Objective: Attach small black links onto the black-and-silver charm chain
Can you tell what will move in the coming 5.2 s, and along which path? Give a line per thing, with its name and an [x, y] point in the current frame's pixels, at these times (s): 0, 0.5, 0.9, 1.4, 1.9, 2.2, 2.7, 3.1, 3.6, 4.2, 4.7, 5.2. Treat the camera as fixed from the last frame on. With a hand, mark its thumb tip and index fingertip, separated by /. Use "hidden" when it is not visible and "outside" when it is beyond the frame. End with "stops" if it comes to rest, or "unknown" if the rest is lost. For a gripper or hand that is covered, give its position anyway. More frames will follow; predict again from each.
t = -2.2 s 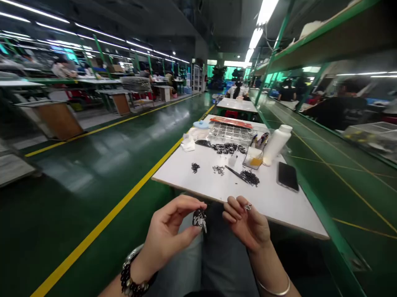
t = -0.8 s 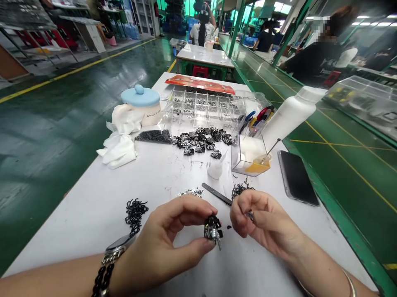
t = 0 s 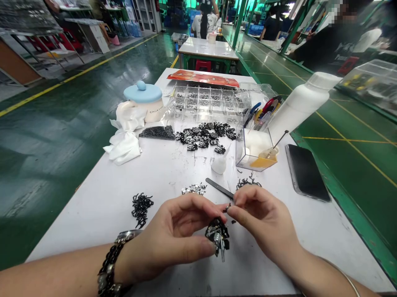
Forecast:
black-and-silver charm chain: [218, 235] [219, 232] [220, 233] [219, 230] [221, 229] [220, 230] [221, 230] [220, 227] [217, 223] [216, 221] [218, 226] [227, 226]
small black link: [226, 209] [228, 215] [229, 220] [232, 228] [228, 228] [228, 229] hidden hidden hidden hidden hidden hidden
left hand: [214, 248]/[217, 215] [215, 248]/[217, 218] [217, 248]/[220, 219] [216, 246]/[221, 217] [217, 246]/[221, 217] [218, 248]/[221, 217] [217, 248]/[224, 219] [218, 244]/[223, 216] [215, 242]/[217, 216] [215, 237]/[214, 214] [216, 242]/[215, 223] [221, 247]/[225, 226]
right hand: [229, 207]/[237, 207] [237, 220]/[222, 210] [239, 218]/[227, 211] [235, 237]/[233, 226] [231, 236]/[230, 226] [229, 237]/[229, 229] [225, 234]/[226, 233] [223, 231]/[227, 232] [226, 227]/[224, 232] [229, 237]/[217, 224] [229, 234]/[224, 233] [230, 233]/[231, 241]

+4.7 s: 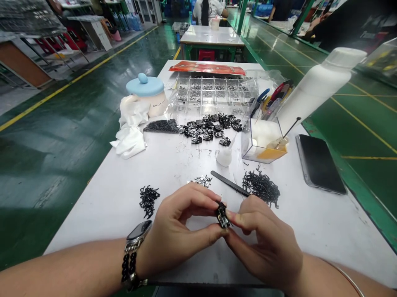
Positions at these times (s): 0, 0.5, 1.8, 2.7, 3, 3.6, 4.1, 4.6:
black-and-silver charm chain: [223, 216] [232, 217] [255, 195] [249, 199] [237, 205] [227, 207] [223, 204] [223, 210]
left hand: [221, 232]/[220, 213] [226, 237]/[230, 217] [219, 214]/[218, 191] [224, 230]/[214, 216] [229, 238]/[225, 204] [227, 218]/[221, 206] [222, 211]/[222, 194] [222, 214]/[208, 187]
right hand: [234, 224]/[230, 224] [235, 224]/[237, 232] [248, 201]/[264, 199] [244, 206]/[260, 206] [240, 209]/[247, 212] [229, 218]/[231, 228] [236, 214]/[242, 201] [241, 192]/[242, 190]

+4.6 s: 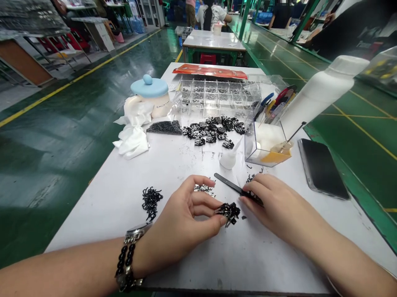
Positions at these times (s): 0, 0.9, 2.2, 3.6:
black-and-silver charm chain: [229, 213] [227, 210] [224, 208] [222, 198]
black tweezers: [238, 189] [263, 161] [288, 196] [294, 237]
left hand: [229, 217]/[214, 189] [226, 213]/[211, 189] [225, 214]/[208, 191] [219, 201]/[200, 187]
right hand: [246, 195]/[246, 193] [266, 172]/[270, 159] [273, 198]/[278, 196] [270, 217]/[253, 221]

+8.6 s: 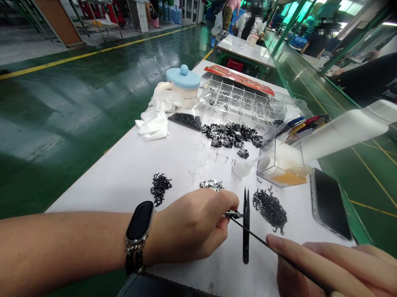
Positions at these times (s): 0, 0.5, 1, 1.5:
black-and-silver charm chain: [233, 214] [233, 215] [238, 212] [242, 209]
left hand: [221, 217]/[240, 208] [221, 217]/[239, 208] [230, 214]/[224, 196] [243, 214]/[227, 190]

